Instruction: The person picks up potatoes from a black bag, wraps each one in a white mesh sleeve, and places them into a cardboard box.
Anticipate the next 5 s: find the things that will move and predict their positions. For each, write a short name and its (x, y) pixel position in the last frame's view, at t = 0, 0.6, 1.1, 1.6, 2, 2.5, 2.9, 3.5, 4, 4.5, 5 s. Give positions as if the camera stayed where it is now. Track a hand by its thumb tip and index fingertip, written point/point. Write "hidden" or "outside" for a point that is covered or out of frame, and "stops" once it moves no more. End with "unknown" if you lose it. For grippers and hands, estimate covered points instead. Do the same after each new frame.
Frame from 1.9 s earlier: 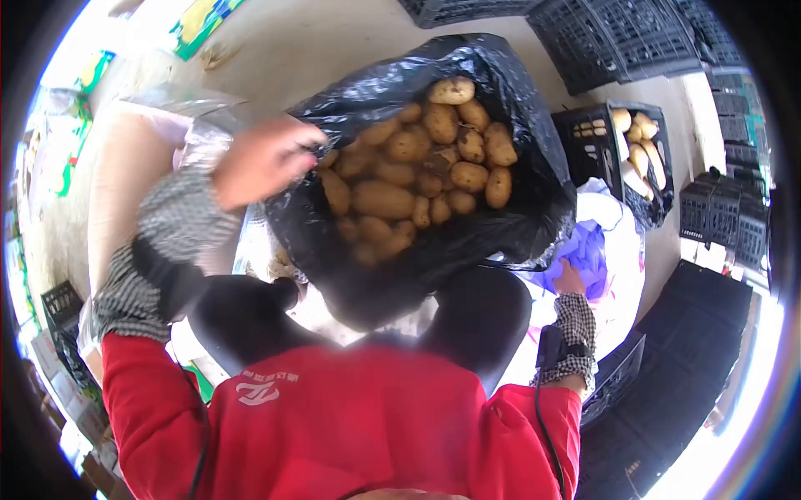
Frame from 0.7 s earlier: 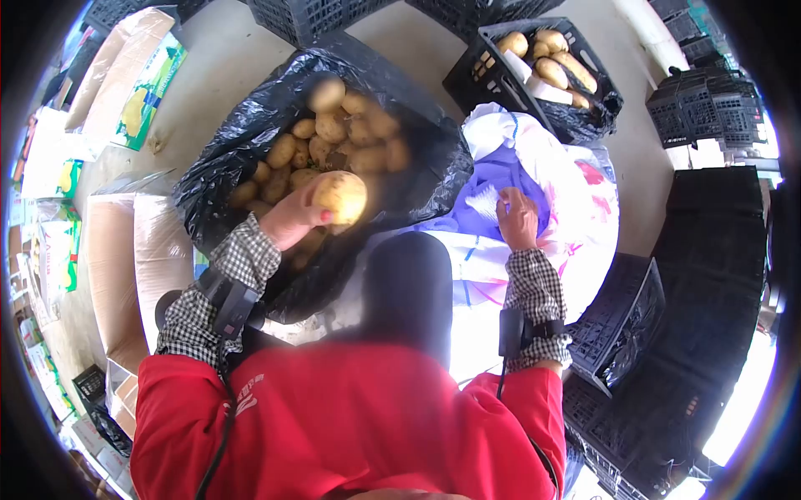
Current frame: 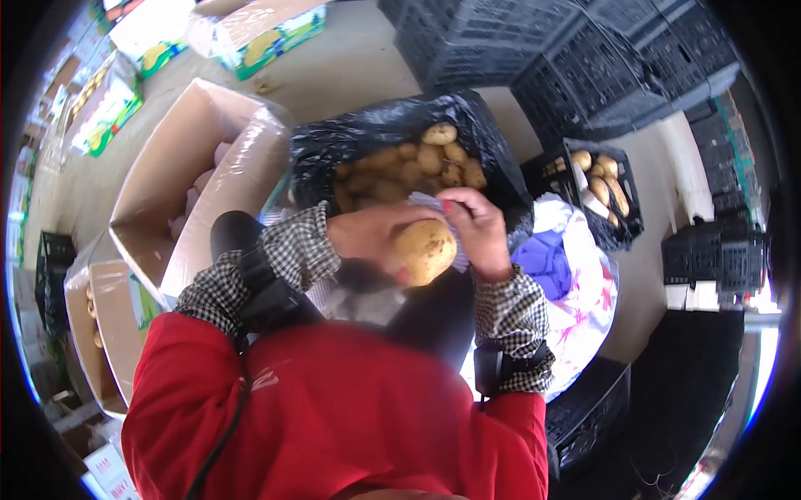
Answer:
round yellow potato: (423, 251) (247, 153) hidden hidden hidden hidden hidden hidden hidden hidden hidden
white mesh sleeve: (438, 215) (262, 151) hidden hidden hidden hidden hidden hidden hidden hidden hidden
smooth oblong potato: (474, 175) (474, 175) (474, 175) (474, 175) (476, 183) (479, 193) (507, 183) (341, 195) (171, 195) hidden hidden
white mesh sleeve: hidden hidden hidden hidden hidden (540, 249) (518, 220) (396, 167) (177, 199) hidden hidden
left hand: (408, 288)/(439, 224) (260, 168)/(244, 127) (365, 178)/(371, 162) (475, 211)/(477, 201) (472, 215)/(476, 207) (469, 201)/(465, 196) (489, 213)/(492, 187) (360, 208)/(375, 166) (172, 194)/(171, 182) (431, 202)/(445, 190) (445, 205)/(450, 186)
right hand: (458, 201)/(453, 193) (349, 177)/(348, 171) (543, 255)/(544, 253) (541, 260)/(544, 250) (536, 261)/(538, 250) (553, 258)/(555, 253) (539, 221)/(539, 216) (421, 170)/(405, 165) (505, 176)/(500, 175) (545, 266)/(546, 261) (530, 252)/(535, 243)

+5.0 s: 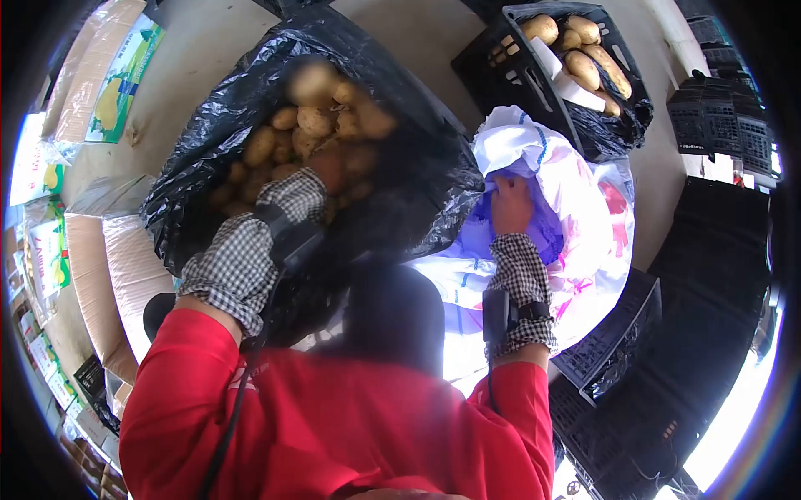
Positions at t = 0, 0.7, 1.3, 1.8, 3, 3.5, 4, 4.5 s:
dirt-spotted oblong potato: (357, 160) (313, 361) (145, 430) (89, 326) hidden hidden hidden hidden
white mesh sleeve: (503, 179) (369, 247) (143, 393) (93, 304) hidden hidden hidden hidden
white mesh sleeve: hidden hidden hidden hidden hidden (499, 236) (503, 254) (472, 217)
left hand: (354, 174)/(352, 141) (291, 396)/(342, 285) (131, 441)/(142, 386) (101, 326)/(90, 308) (389, 128)/(373, 105) (342, 138)/(340, 129) (380, 134)/(363, 99) (339, 140)/(341, 129)
right hand: (498, 194)/(501, 179) (393, 266)/(395, 245) (139, 351)/(139, 333) (113, 330)/(110, 322) (475, 252)/(478, 233) (491, 236)/(497, 233) (522, 225)/(519, 226) (473, 201)/(467, 192)

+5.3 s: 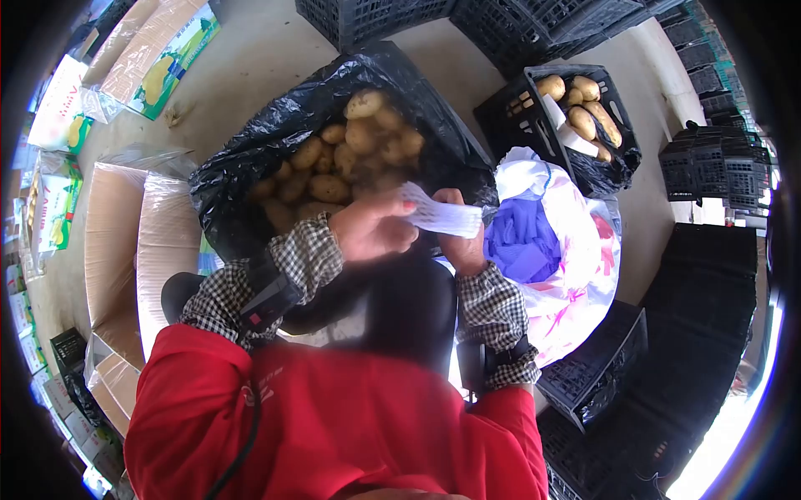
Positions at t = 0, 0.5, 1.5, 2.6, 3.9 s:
speckled oblong potato: (411, 141) (406, 139) (282, 231) (148, 201) hidden
white mesh sleeve: (441, 214) (403, 132) (307, 188) (146, 198) hidden
left hand: (406, 204)/(421, 201) (412, 154)/(410, 130) (269, 232)/(300, 186) (154, 213)/(154, 195) (142, 164)/(145, 153)
right hand: (432, 212)/(436, 204) (440, 193)/(439, 181) (372, 170)/(356, 169) (318, 171)/(319, 174) (481, 192)/(479, 193)

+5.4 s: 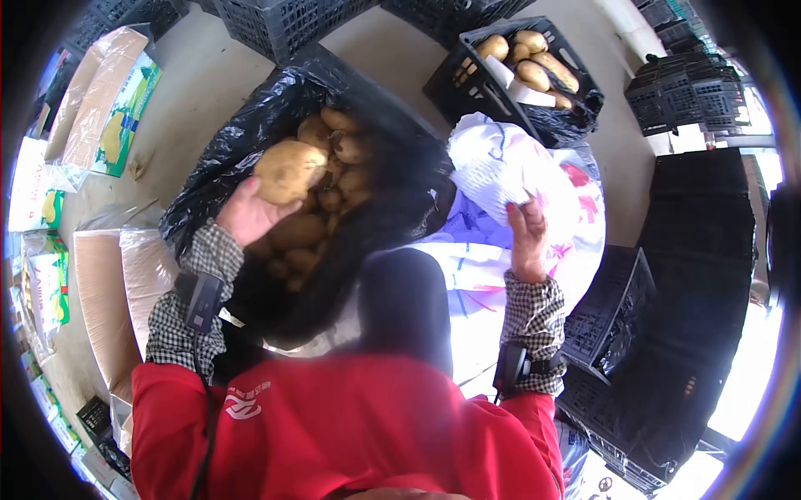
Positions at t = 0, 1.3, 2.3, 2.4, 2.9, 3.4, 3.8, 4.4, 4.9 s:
broad pale potato: (289, 171) (214, 375) (145, 354) (140, 356) (131, 364) hidden hidden hidden hidden
white mesh sleeve: (497, 187) (187, 319) (145, 366) (138, 368) (130, 362) hidden hidden hidden hidden
left hand: (256, 177)/(292, 164) (200, 425)/(203, 347) (155, 390)/(135, 334) (135, 391)/(126, 338) (130, 373)/(118, 366) (258, 246)/(261, 222) (290, 237)/(288, 216) (303, 237)/(300, 208) (309, 255)/(315, 230)
right hand: (508, 209)/(509, 193) (222, 329)/(207, 319) (171, 395)/(164, 391) (172, 395)/(163, 390) (204, 274)/(198, 263) (490, 206)/(489, 201) (498, 218)/(494, 209) (497, 225)/(498, 222) (493, 191)/(493, 183)

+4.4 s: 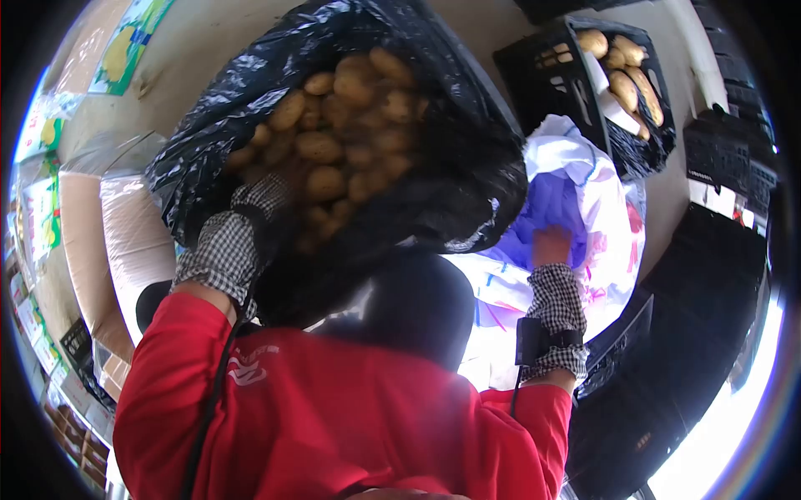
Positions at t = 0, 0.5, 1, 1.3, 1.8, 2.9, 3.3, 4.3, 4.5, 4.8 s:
large long potato: (320, 197) (326, 212) (327, 429) (293, 451) (223, 444) (202, 283) hidden hidden hidden (189, 239)
white mesh sleeve: hidden (550, 245) (396, 371) (254, 417) (279, 422) (189, 255) hidden hidden hidden hidden
smooth oval potato: hidden hidden hidden hidden hidden hidden hidden hidden (312, 201) (301, 314)
white mesh sleeve: hidden hidden hidden hidden hidden hidden hidden (537, 236) (553, 241) (432, 292)
left hand: (318, 198)/(321, 162) (324, 234)/(336, 196) (294, 474)/(343, 377) (272, 486)/(290, 401) (191, 470)/(224, 409) (191, 285)/(187, 270) (191, 226)/(187, 220) (304, 212)/(305, 188) (308, 214)/(310, 186) (266, 359)/(310, 260)
right hand: (536, 236)/(538, 232) (564, 229)/(567, 218) (383, 352)/(382, 339) (282, 417)/(277, 417) (238, 410)/(213, 364) (528, 246)/(531, 229) (545, 250)/(544, 234) (540, 239)/(549, 219) (571, 238)/(583, 224) (483, 272)/(481, 253)

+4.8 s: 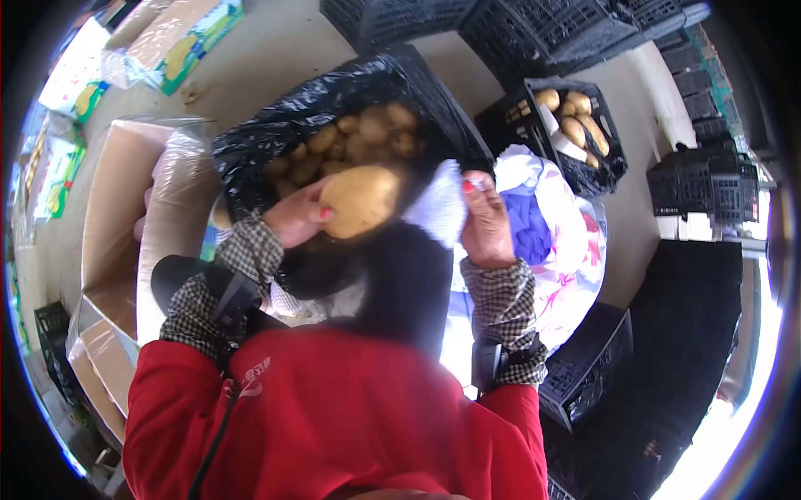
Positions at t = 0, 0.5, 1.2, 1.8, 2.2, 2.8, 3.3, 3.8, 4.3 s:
smooth oval potato: (359, 201) (278, 264) (104, 261) hidden hidden hidden hidden hidden hidden
white mesh sleeve: (439, 205) (307, 206) (110, 248) hidden hidden hidden hidden hidden hidden
left hand: (334, 215)/(366, 181) (242, 294)/(287, 221) (97, 263)/(83, 244) (262, 178)/(270, 159) (316, 218)/(321, 208) (317, 225)/(319, 219) (344, 237)/(342, 227) (327, 233)/(322, 222) (300, 191)/(302, 195)
right hand: (469, 185)/(467, 178) (310, 227)/(310, 203) (199, 221)/(183, 203) (497, 245)/(501, 229) (481, 268)/(484, 255) (479, 259)/(486, 251) (485, 256)/(492, 249) (505, 241)/(506, 233) (536, 203)/(529, 199)

